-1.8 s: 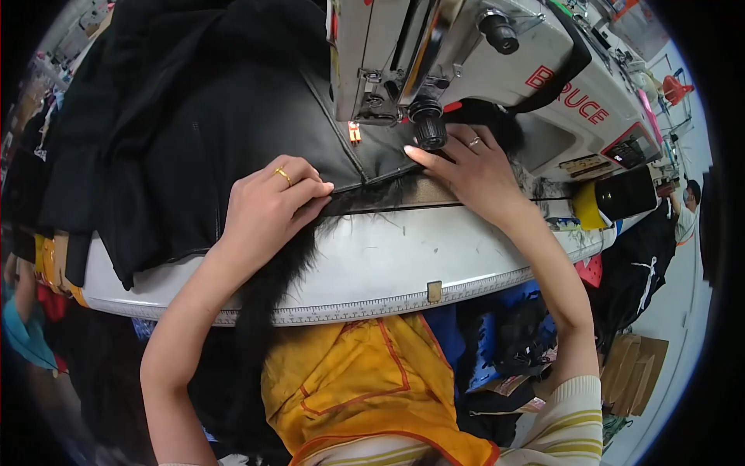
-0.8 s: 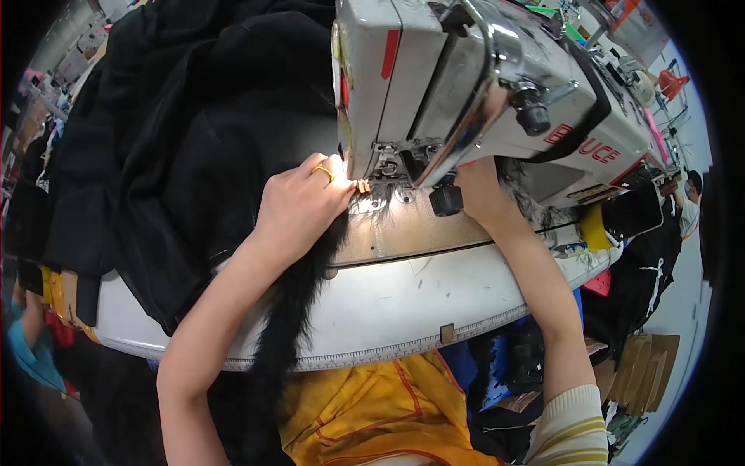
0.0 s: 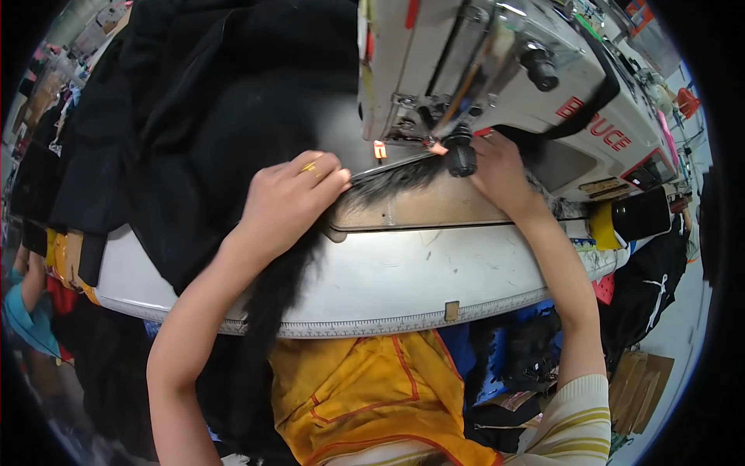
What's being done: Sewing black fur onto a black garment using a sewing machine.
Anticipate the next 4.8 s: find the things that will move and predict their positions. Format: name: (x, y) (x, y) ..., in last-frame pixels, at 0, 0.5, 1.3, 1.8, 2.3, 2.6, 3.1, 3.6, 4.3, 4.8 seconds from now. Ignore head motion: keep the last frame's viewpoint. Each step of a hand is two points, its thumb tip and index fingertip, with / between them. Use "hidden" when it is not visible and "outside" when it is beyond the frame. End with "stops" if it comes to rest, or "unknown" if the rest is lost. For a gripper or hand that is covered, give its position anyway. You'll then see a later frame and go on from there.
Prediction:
black garment: (223, 122) (237, 108) (220, 105) (229, 101) (237, 104) (235, 103) (238, 122) (237, 112) (240, 100) (233, 102)
black fur strip: (287, 268) (305, 253) (289, 250) (304, 254) (305, 253) (301, 249) (301, 278) (302, 265) (304, 254) (286, 253)
left hand: (341, 185)/(339, 178) (366, 168)/(364, 156) (340, 163)/(335, 150) (356, 168)/(353, 159) (361, 162)/(354, 154) (347, 166)/(347, 156) (333, 201)/(336, 189) (344, 193)/(342, 188) (360, 162)/(348, 159) (326, 173)/(334, 164)
right hand: (463, 160)/(445, 151) (478, 152)/(462, 138) (436, 161)/(422, 146) (476, 146)/(453, 136) (479, 137)/(461, 128) (476, 139)/(458, 128) (456, 168)/(444, 156) (440, 171)/(429, 157) (462, 147)/(454, 135) (437, 167)/(430, 158)

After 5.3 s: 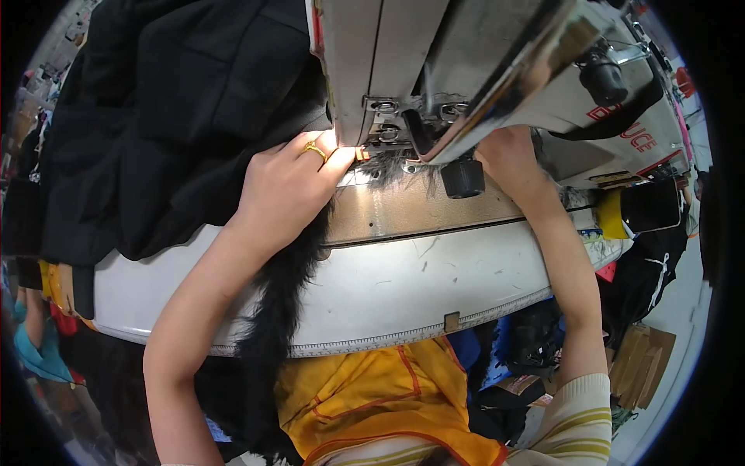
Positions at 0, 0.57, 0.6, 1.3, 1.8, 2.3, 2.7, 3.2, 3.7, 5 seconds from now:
black garment: (198, 105) (181, 108) (179, 112) (199, 107) (187, 111) (182, 112) (196, 106) (190, 109) (195, 103) (171, 105)
black fur strip: (291, 266) (276, 282) (275, 282) (287, 273) (277, 271) (275, 282) (284, 276) (279, 266) (274, 253) (269, 292)
left hand: (333, 170)/(347, 151) (312, 173)/(317, 159) (315, 171)/(317, 159) (335, 171)/(347, 153) (310, 162)/(315, 155) (327, 178)/(330, 164) (335, 174)/(339, 164) (336, 166)/(334, 157) (320, 164)/(334, 155) (348, 186)/(348, 171)
right hand: (468, 138)/(450, 127) (443, 148)/(429, 136) (438, 152)/(425, 139) (480, 134)/(459, 123) (462, 131)/(454, 116) (455, 156)/(434, 145) (460, 148)/(449, 137) (436, 160)/(437, 149) (421, 161)/(426, 158) (395, 190)/(388, 169)

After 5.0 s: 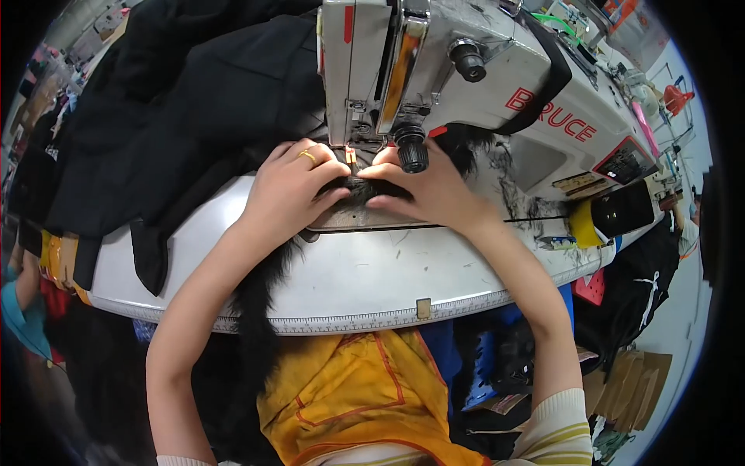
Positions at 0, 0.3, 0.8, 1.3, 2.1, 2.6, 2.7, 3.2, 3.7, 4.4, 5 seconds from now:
black garment: (204, 105) (206, 109) (206, 105) (215, 111) (218, 113) (219, 96) (221, 97) (222, 98) (204, 96) (204, 103) (221, 98)
black fur strip: (263, 274) (265, 275) (262, 288) (261, 267) (273, 297) (262, 266) (264, 264) (262, 261) (260, 289) (282, 253) (289, 249)
left hand: (338, 190)/(339, 175) (336, 183)/(336, 173) (323, 198)/(334, 174) (324, 190)/(339, 173) (333, 198)/(338, 188) (324, 176)/(333, 165) (324, 177)/(338, 163) (325, 170)/(332, 164) (327, 199)/(347, 189) (328, 175)/(331, 163) (327, 176)/(340, 165)
right hand: (377, 195)/(372, 176) (366, 186)/(365, 171) (393, 176)/(380, 169) (412, 179)/(391, 168) (404, 170)/(370, 162) (428, 159)/(400, 150) (431, 157)/(407, 149) (427, 152)/(404, 146) (417, 207)/(397, 181) (429, 169)/(406, 152) (439, 150)/(428, 139)

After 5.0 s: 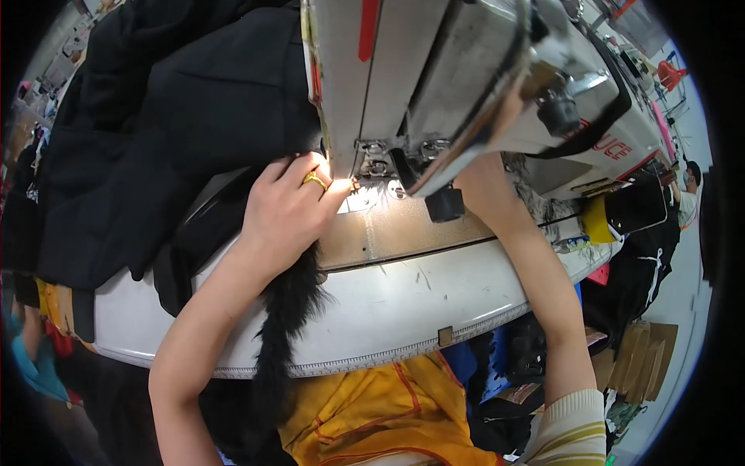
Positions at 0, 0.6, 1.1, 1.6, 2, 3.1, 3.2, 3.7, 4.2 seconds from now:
black garment: (192, 122) (174, 130) (170, 144) (180, 124) (190, 119) (174, 111) (174, 116) (168, 131) (169, 136)
black fur strip: (293, 285) (283, 270) (298, 306) (300, 282) (299, 270) (321, 257) (317, 268) (311, 279) (311, 306)
left hand: (327, 199)/(340, 186) (321, 179)/(309, 167) (324, 229)/(333, 215) (330, 208)/(337, 195) (325, 193)/(334, 182) (237, 166)/(242, 146) (273, 214)/(285, 192) (295, 214)/(307, 204) (345, 233)/(348, 216)
right hand: (447, 157)/(434, 145) (434, 163)/(415, 149) (406, 225)/(378, 201) (431, 201)/(413, 174) (431, 180)/(418, 166) (446, 183)/(429, 159) (429, 198)/(410, 174) (402, 213)/(377, 195) (400, 219)/(373, 199)

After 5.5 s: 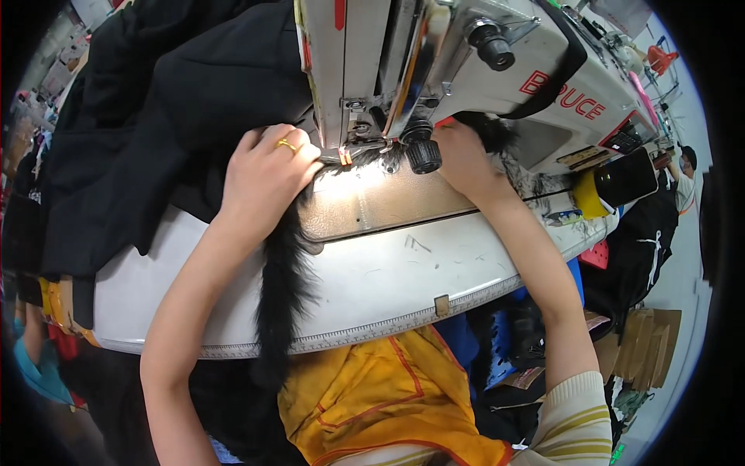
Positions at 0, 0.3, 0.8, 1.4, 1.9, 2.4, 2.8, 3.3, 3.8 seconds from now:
black garment: (192, 111) (184, 117) (186, 106) (186, 106) (172, 108) (180, 99) (186, 100) (155, 106) (101, 125)
black fur strip: (283, 256) (257, 258) (276, 263) (273, 246) (263, 263) (281, 257) (290, 251) (280, 248) (298, 281)
left hand: (307, 166)/(305, 158) (295, 175)/(299, 166) (325, 176)/(335, 162) (308, 167)/(304, 156) (302, 181)/(311, 165) (317, 181)/(319, 164) (325, 177)/(324, 165) (325, 168)/(319, 155) (345, 202)/(345, 187)
right hand: (426, 149)/(400, 133) (424, 145)/(394, 129) (466, 143)/(433, 123) (463, 135)/(425, 114) (403, 163)/(384, 146) (430, 154)/(406, 139) (435, 145)/(415, 135) (424, 140)/(414, 132) (356, 218)/(343, 205)

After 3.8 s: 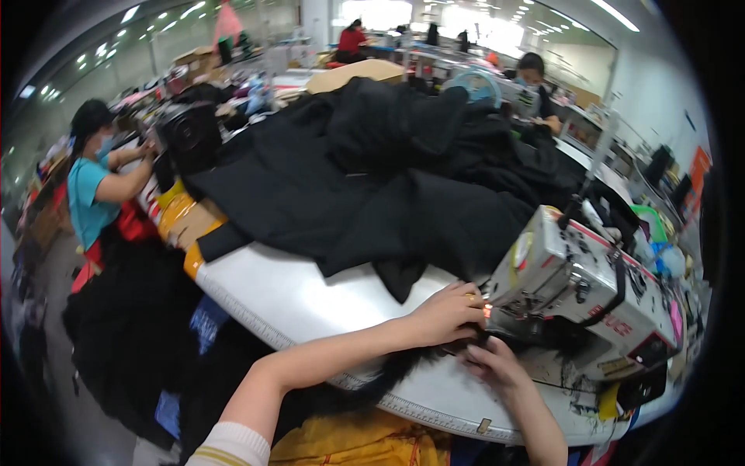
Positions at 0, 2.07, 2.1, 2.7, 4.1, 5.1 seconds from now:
black garment: (390, 186) (399, 202) (399, 197) (400, 223) stops
black fur strip: (402, 363) (448, 375) (448, 375) (398, 370) (380, 365) (456, 411)
thread snips: (584, 409) (584, 409) (584, 409) hidden (448, 366) (528, 418)
left hand: (469, 334)/(475, 326) (466, 311)/(465, 305) (466, 310)/(467, 303) (370, 324)/(385, 307) (404, 333)/(402, 322) (445, 416)/(453, 408)
right hand: (468, 347)/(463, 336) (497, 331)/(499, 327) (497, 328)/(499, 324) (567, 409)/(573, 392) (445, 350)/(428, 369) (509, 429)/(519, 404)

